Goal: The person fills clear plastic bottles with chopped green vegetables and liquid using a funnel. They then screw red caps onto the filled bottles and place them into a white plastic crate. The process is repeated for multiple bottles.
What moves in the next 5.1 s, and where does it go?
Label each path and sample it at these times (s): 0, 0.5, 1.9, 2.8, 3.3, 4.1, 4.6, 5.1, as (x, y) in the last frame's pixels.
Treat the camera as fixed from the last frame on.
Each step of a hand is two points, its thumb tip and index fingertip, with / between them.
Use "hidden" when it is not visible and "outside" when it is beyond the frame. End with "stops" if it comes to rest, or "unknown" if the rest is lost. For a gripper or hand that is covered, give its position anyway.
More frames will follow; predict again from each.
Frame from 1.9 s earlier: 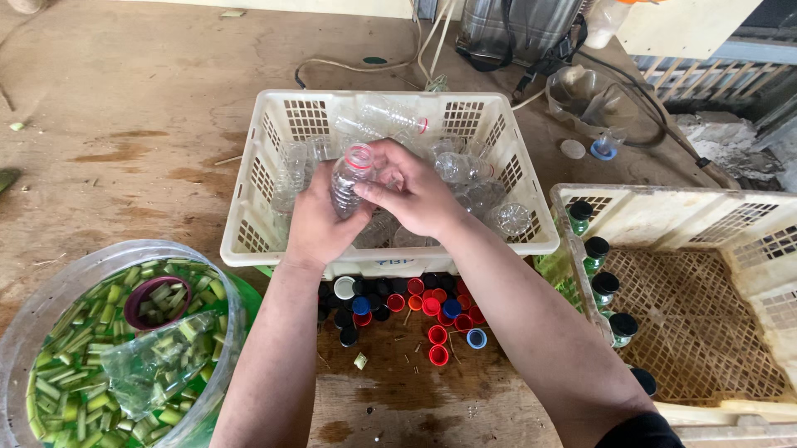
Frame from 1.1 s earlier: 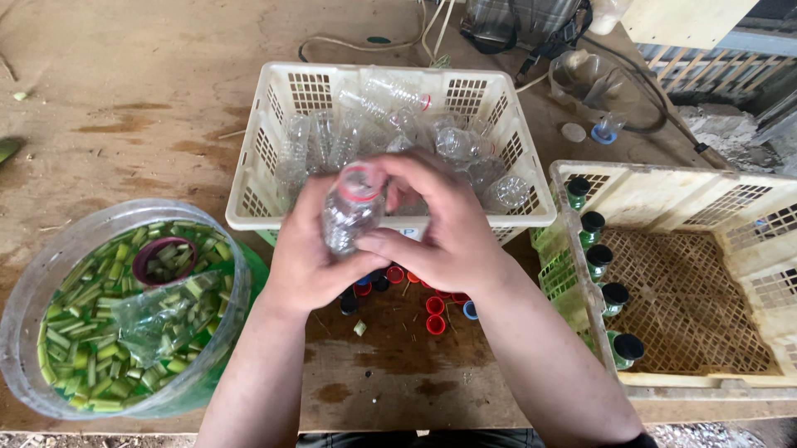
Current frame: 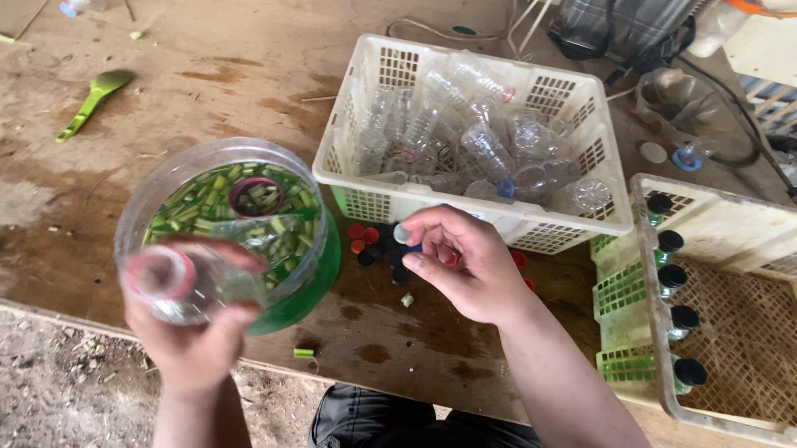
clear plastic bottle with red neck ring: (193, 286) (177, 223) (198, 205) (184, 217) (190, 217) (181, 217) (166, 217) (203, 216)
purple funnel: (257, 197) (255, 201) (242, 121) (157, 151) (165, 150) (143, 151) (101, 155) (160, 143)
clear plastic scoop cup: (259, 240) (259, 240) (259, 240) (257, 244) (265, 246) (264, 238) (265, 199) (263, 147)
left hand: (252, 303)/(203, 256) (216, 225)/(167, 197) (238, 213)/(186, 171) (219, 215)/(160, 177) (226, 217)/(167, 179) (216, 218)/(166, 189) (199, 214)/(141, 186) (232, 218)/(160, 166)
right hand: (410, 263)/(407, 230) (283, 199)/(257, 175) (271, 154)/(278, 89) (280, 273)/(250, 207) (294, 271)/(286, 224) (285, 271)/(279, 217) (280, 236)/(271, 177) (290, 183)/(272, 114)

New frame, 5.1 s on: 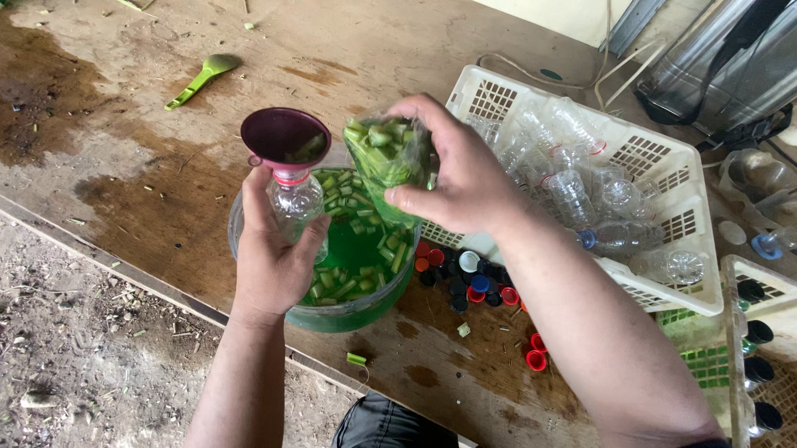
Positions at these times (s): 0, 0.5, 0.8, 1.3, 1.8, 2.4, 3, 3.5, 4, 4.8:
clear plastic bottle with red neck ring: (299, 212) (314, 220) (324, 221) (330, 223) (331, 224) (328, 218) (332, 221) (333, 222) (333, 221) (298, 216)
purple funnel: (285, 139) (310, 157) (323, 161) (339, 166) (339, 166) (333, 159) (338, 164) (339, 166) (336, 166) (289, 150)
clear plastic scoop cup: (389, 163) (398, 158) (399, 154) (391, 147) (388, 143) (390, 142) (392, 142) (391, 140) (381, 143) (377, 217)
left hand: (324, 218)/(272, 158) (338, 227)/(302, 161) (343, 233)/(311, 167) (350, 237)/(325, 166) (352, 236)/(323, 168) (350, 233)/(322, 161) (353, 234)/(327, 163) (353, 237)/(327, 160) (352, 235)/(325, 164) (321, 222)/(287, 163)
right hand: (390, 197)/(389, 130) (403, 196)/(373, 114) (412, 191)/(371, 109) (415, 182)/(368, 103) (409, 181)/(367, 100) (411, 183)/(366, 99) (415, 179)/(367, 98) (418, 180)/(370, 104) (408, 184)/(361, 106) (371, 241)/(376, 173)

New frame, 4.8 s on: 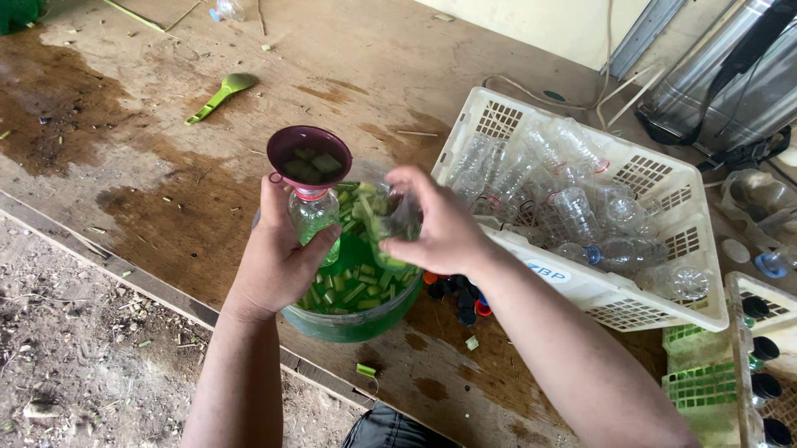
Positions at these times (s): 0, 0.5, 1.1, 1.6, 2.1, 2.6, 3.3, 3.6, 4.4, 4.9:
clear plastic bottle with red neck ring: (315, 221) (321, 221) (334, 226) (340, 226) (340, 226) (323, 224) (301, 224) (301, 225) (299, 225) (318, 228)
purple funnel: (309, 158) (317, 162) (337, 163) (343, 153) (339, 147) (315, 161) (284, 166) (283, 166) (280, 165) (314, 173)
clear plastic scoop cup: (390, 224) (376, 241) (373, 256) (373, 256) (373, 256) (373, 256) (361, 258) (359, 258) (367, 216) (393, 164)
left hand: (336, 227)/(306, 170) (343, 232)/(311, 168) (356, 236)/(329, 158) (363, 231)/(330, 156) (363, 232)/(335, 159) (343, 231)/(316, 161) (322, 230)/(290, 166) (322, 229)/(288, 165) (321, 226)/(279, 163) (337, 235)/(306, 172)
right hand: (382, 248)/(388, 182) (370, 281)/(373, 210) (324, 210)/(337, 112) (328, 195)/(340, 97) (322, 192)/(338, 87) (369, 175)/(372, 116) (378, 289)/(366, 229) (377, 290)/(364, 230) (364, 249)/(366, 199) (405, 201)/(390, 141)

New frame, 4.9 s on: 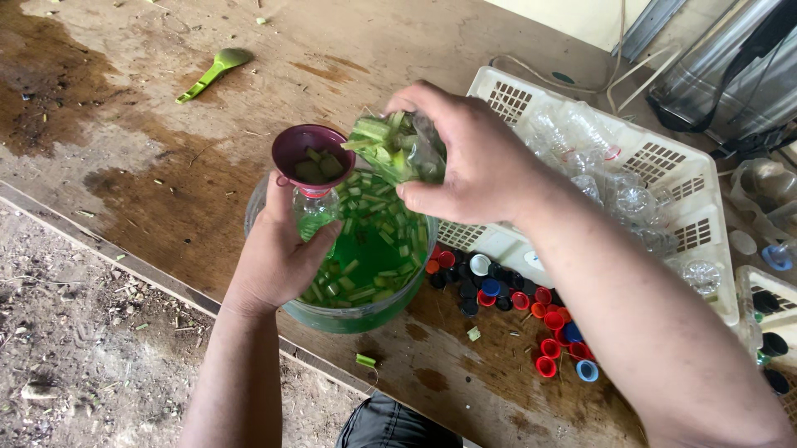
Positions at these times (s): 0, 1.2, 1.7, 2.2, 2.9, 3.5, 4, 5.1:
clear plastic bottle with red neck ring: (316, 217) (327, 221) (327, 221) (328, 222) (328, 224) (330, 222) (317, 219) (343, 214)
purple funnel: (313, 158) (330, 167) (330, 166) (331, 167) (330, 168) (332, 168) (308, 153) (348, 146)
clear plastic scoop cup: (398, 149) (385, 149) (386, 151) (380, 155) (375, 157) (383, 153) (394, 207) (379, 251)
left hand: (336, 224)/(304, 156) (345, 233)/(315, 168) (347, 233)/(320, 175) (348, 235)/(318, 175) (348, 237)/(319, 170) (349, 235)/(320, 172) (338, 228)/(308, 154) (366, 227)/(335, 139)
right hand: (409, 190)/(394, 125) (399, 185)/(376, 113) (402, 188)/(375, 114) (399, 189)/(367, 114) (395, 190)/(362, 119) (401, 184)/(374, 113) (383, 238)/(390, 177) (370, 195)/(388, 88)

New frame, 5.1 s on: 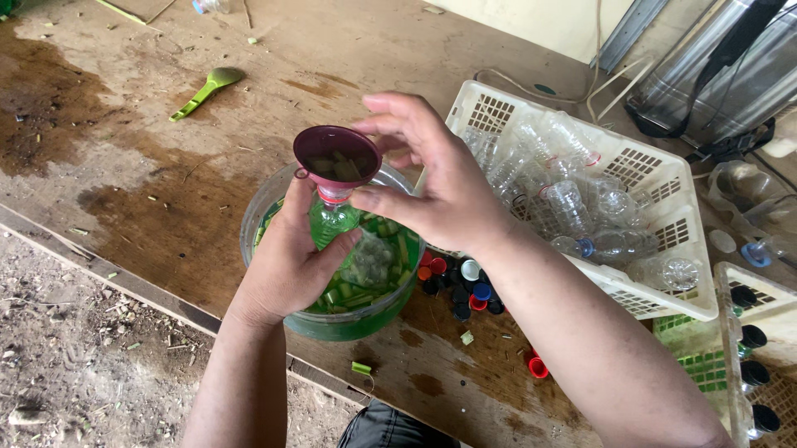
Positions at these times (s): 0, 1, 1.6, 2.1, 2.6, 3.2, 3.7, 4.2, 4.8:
clear plastic bottle with red neck ring: (334, 223) (311, 229) (292, 229) (292, 226) (290, 227) (313, 230) (317, 234) stops
purple funnel: (336, 158) (304, 166) (275, 170) (273, 170) (267, 168) (315, 177) (320, 184) stops
clear plastic scoop cup: (370, 260) (370, 260) (347, 257) (350, 245) (365, 220) (386, 169) (370, 172) (364, 168) (354, 174)
left hand: (356, 234)/(324, 152) (335, 236)/(307, 165) (313, 233)/(286, 178) (317, 229)/(283, 170) (310, 228)/(277, 173) (336, 238)/(313, 175) (341, 246)/(317, 181) stops
right hand: (357, 204)/(372, 104) (360, 207)/(360, 150) (368, 290)/(356, 222) (363, 281)/(350, 222) (351, 255)/(358, 199) (382, 206)/(384, 136) (382, 208)/(377, 137) (379, 206)/(376, 135) (373, 208)/(367, 142)

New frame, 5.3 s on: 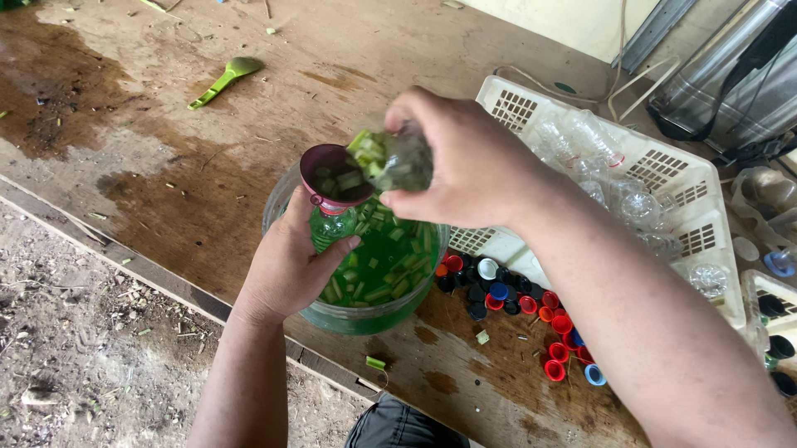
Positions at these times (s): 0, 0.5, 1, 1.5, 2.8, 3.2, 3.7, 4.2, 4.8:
clear plastic bottle with red neck ring: (333, 228) (327, 226) (329, 225) (332, 229) (329, 225) (327, 222) (319, 221) (407, 211) (551, 328)
purple funnel: (336, 177) (324, 173) (330, 174) (343, 175) (389, 149) (378, 200) (382, 222) stops
clear plastic scoop cup: (394, 162) (394, 218) (378, 264) stops
left hand: (356, 242)/(330, 183) (348, 236)/(316, 168) (349, 236)/(323, 169) (355, 242)/(334, 176) (355, 241)/(331, 192) (349, 237)/(328, 186) (344, 236)/(324, 188) (428, 238)/(414, 177) (558, 355)/(572, 304)
right hand: (392, 203)/(396, 132) (383, 253)/(393, 202) (354, 242)/(371, 150) (332, 215)/(344, 143) (376, 164)/(385, 136) (381, 233)/(390, 196) (403, 224)/(418, 188) (490, 236)/(507, 207) (544, 361)/(558, 342)

